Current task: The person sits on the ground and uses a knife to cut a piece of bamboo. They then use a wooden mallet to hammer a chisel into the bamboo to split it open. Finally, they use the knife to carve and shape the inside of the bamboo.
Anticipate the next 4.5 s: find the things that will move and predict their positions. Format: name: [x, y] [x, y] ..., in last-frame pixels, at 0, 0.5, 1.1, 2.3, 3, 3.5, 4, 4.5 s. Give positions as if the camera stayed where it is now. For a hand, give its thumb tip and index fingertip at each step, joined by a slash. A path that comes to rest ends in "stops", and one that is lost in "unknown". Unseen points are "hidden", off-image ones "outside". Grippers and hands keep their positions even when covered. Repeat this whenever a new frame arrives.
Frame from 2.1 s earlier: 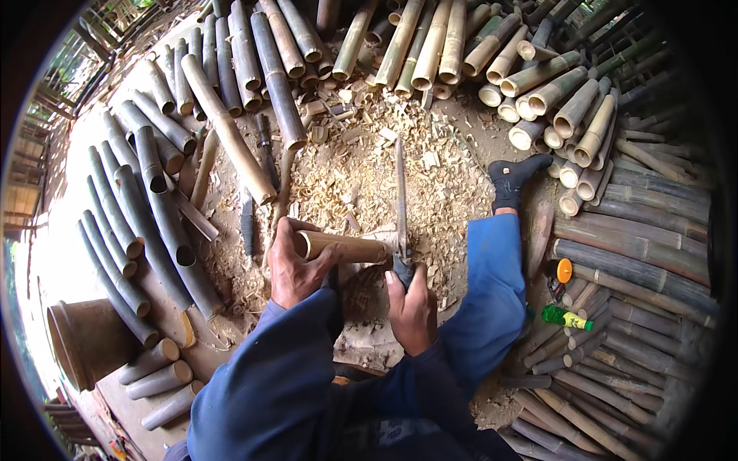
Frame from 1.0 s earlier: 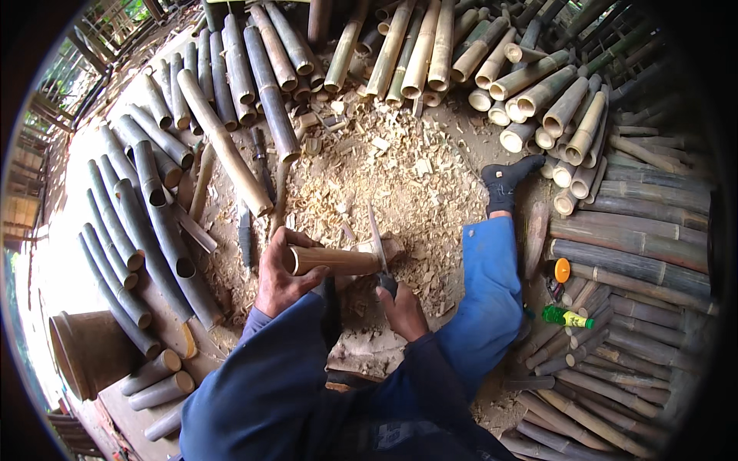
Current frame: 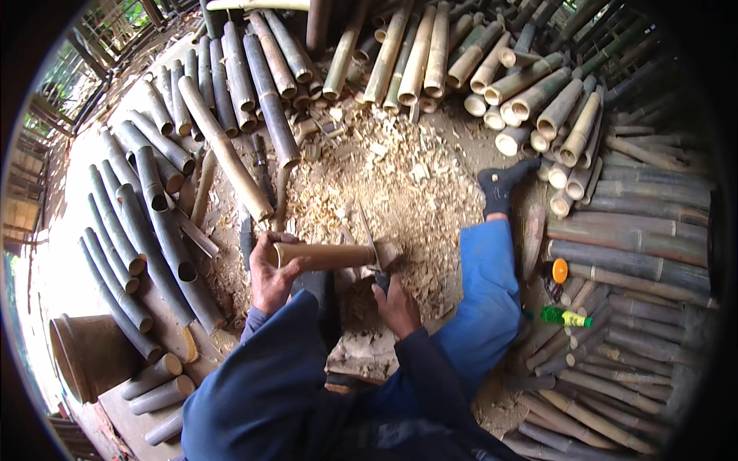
long machete with dark handle: [372, 245] [373, 240] [392, 233] [382, 244] [396, 235] [389, 230] [381, 225] [403, 230]
left hand: [308, 259]/[291, 243] [302, 283]/[290, 260] [294, 264]/[283, 255] [313, 251]/[298, 239] [311, 271]/[300, 253] [309, 258]/[297, 245] [310, 262]/[298, 248] [316, 271]/[308, 255]

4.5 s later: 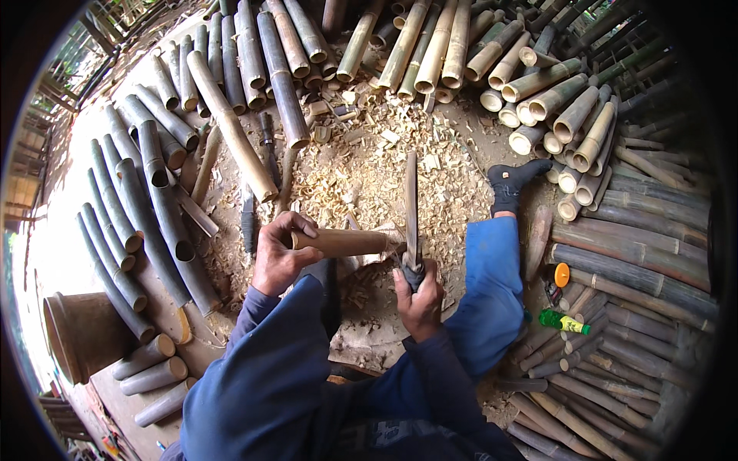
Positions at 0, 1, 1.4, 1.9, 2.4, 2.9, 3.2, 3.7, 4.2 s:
long machete with dark handle: [412, 219] [385, 223] [377, 227] [378, 224] [397, 213] [409, 236] [405, 216] [403, 234] [400, 225]
left hand: [319, 257]/[311, 239] [314, 255]/[307, 238] [319, 263]/[316, 249] [323, 263]/[322, 249] [324, 266]/[317, 253] [328, 263]/[326, 253] [317, 263]/[312, 250] [322, 245]/[300, 211] [317, 269]/[316, 249]
right hand: [394, 272]/[408, 268] [384, 260]/[399, 257] [387, 273]/[402, 271] [384, 272]/[402, 267] [386, 273]/[400, 271] [388, 277]/[400, 276] [385, 274]/[398, 269] [388, 284]/[399, 284] [387, 281]/[402, 278]

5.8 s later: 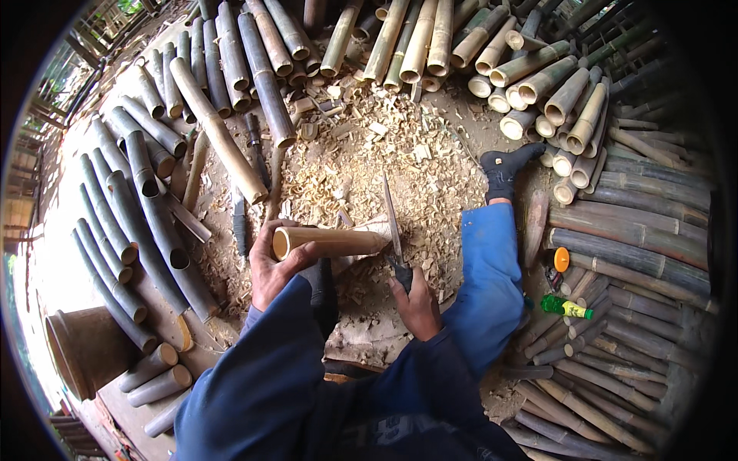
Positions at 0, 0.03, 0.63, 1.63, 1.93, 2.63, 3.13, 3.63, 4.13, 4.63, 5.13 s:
short tan bamboo tube: [330, 242] [330, 244] [339, 248] [345, 240] [347, 235] [339, 239] [343, 241] [346, 237] [337, 235] stops
long machete with dark handle: [394, 230] [394, 230] [377, 220] [394, 223] [393, 247] [391, 218] [399, 208] [391, 227] [401, 213] [396, 216] [374, 225]
left hand: [318, 251]/[301, 228] [315, 252]/[299, 231] [314, 278]/[315, 259] [322, 270]/[324, 242] [335, 257]/[325, 230] [328, 252]/[314, 228] [333, 257]/[320, 232] [339, 246]/[322, 224] [330, 240]/[311, 222] [322, 261]/[315, 253] [322, 262]/[313, 254]
right hand: [393, 279]/[408, 274] [393, 280]/[408, 275] [384, 264]/[398, 257] [390, 265]/[404, 263] [383, 262]/[400, 259] [389, 272]/[403, 266] [391, 271]/[409, 254] [391, 269]/[409, 262] [387, 264]/[404, 259] [391, 267]/[404, 259] [381, 266]/[395, 262]

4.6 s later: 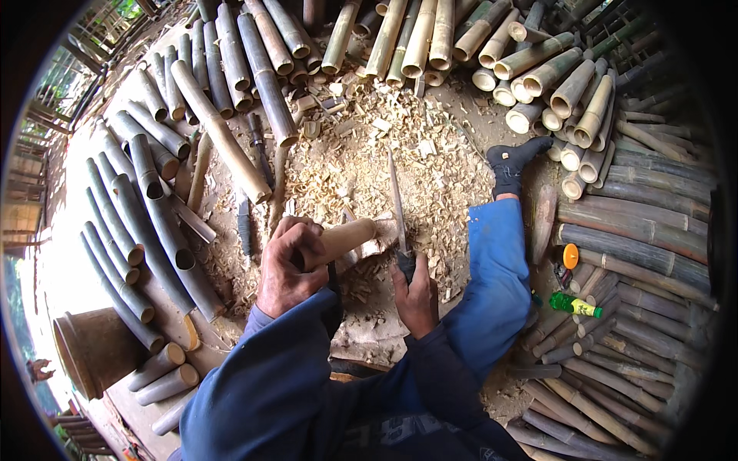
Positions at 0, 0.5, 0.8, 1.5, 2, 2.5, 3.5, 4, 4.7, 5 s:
short tan bamboo tube: [338, 241] [341, 240] [337, 244] [338, 250] [328, 253] [322, 256] [188, 271] stops
long machete with dark handle: [399, 214] [377, 223] [373, 230] [385, 248] [384, 213] [379, 225] [547, 354] [497, 367] hidden hidden
notched wooden chopping block: [374, 242] [374, 242] [374, 242] [374, 242] [374, 242] [374, 242] [374, 242] [374, 242] [368, 184] [341, 186]
left hand: [323, 261]/[316, 254] [323, 262]/[313, 254] [321, 271]/[313, 261] [323, 284]/[315, 277] [315, 273]/[300, 265] [314, 260]/[301, 254] [295, 269]/[287, 249] [333, 288]/[332, 267] [318, 204]/[320, 175] [304, 201]/[297, 170]
right hand: [394, 266]/[408, 257] [385, 265]/[399, 261] [379, 265]/[396, 260] [386, 262]/[400, 256] [383, 277]/[400, 266] [380, 272]/[396, 267] [515, 372]/[525, 366] [470, 378]/[482, 383] [434, 309]/[435, 307] [413, 297]/[409, 301]

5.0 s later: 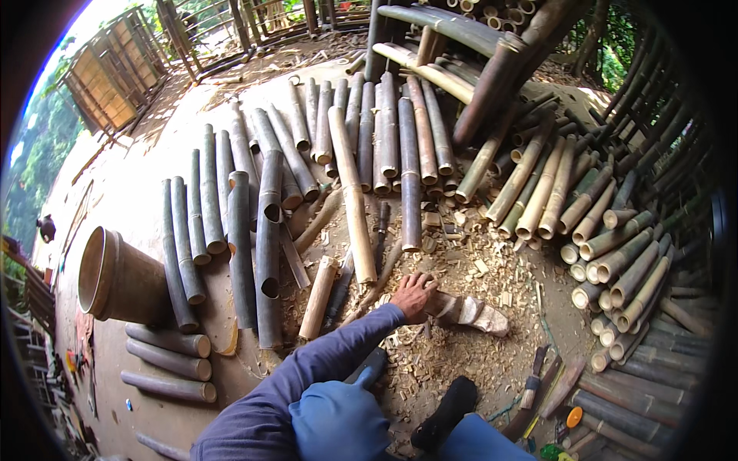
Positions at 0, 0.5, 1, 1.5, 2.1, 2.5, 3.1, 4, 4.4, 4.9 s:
notched wooden chopping block: [464, 310] [479, 312] stops
long dark bamboo pole: [409, 173] [409, 173] [443, 178] [381, 184] [379, 189] [380, 188] [345, 199] stops
long pale bamboo pole: [352, 195] [352, 195] [352, 195] [352, 195] [352, 195] [352, 195] [387, 199] [490, 310] [480, 328] [479, 330]
left hand: [424, 301]/[435, 277] [397, 227]/[373, 217] [457, 231]/[436, 222] [394, 255]/[378, 246] [392, 251]/[375, 243] [393, 247]/[377, 241] [397, 219]/[378, 207] [475, 358]/[474, 335] [465, 368]/[466, 350] [465, 365]/[465, 352]
right hand: [457, 413]/[451, 414] [471, 397]/[469, 407] [474, 399]/[471, 410] [475, 399]/[470, 410] [476, 399]/[471, 410] [476, 399]/[471, 410] [475, 398]/[470, 409] [473, 397]/[468, 408] stops

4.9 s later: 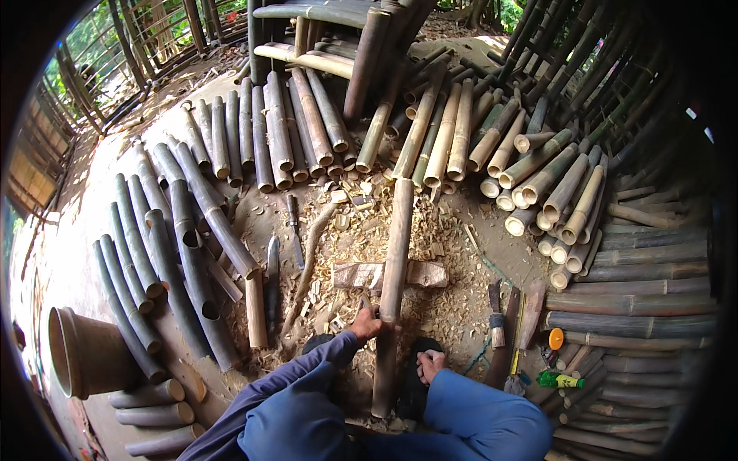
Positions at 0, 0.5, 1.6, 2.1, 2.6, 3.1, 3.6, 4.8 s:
short tan bamboo tube: [256, 310] [256, 310] [256, 310] [282, 308] [356, 307] [340, 306] [416, 302] [404, 275]
long pale bamboo pole: [393, 288] [393, 285] [391, 271] stops
broad knife with black wrapped handle: [272, 282] [272, 282] [313, 289] [425, 325] [417, 309] [402, 322] [443, 271] hidden
left hand: [395, 327]/[391, 314] [400, 321]/[392, 312] [321, 320]/[316, 307] [292, 318]/[289, 315] [340, 314]/[351, 290] [304, 276]/[310, 269] [448, 331]/[458, 291] [416, 287]/[414, 255]
right hand: [418, 354]/[417, 362] [391, 382]/[390, 380] [385, 344]/[380, 336] [408, 348]/[411, 345] [410, 315]/[400, 323] [390, 342]/[386, 343] [412, 323]/[430, 299] [478, 412]/[473, 408]

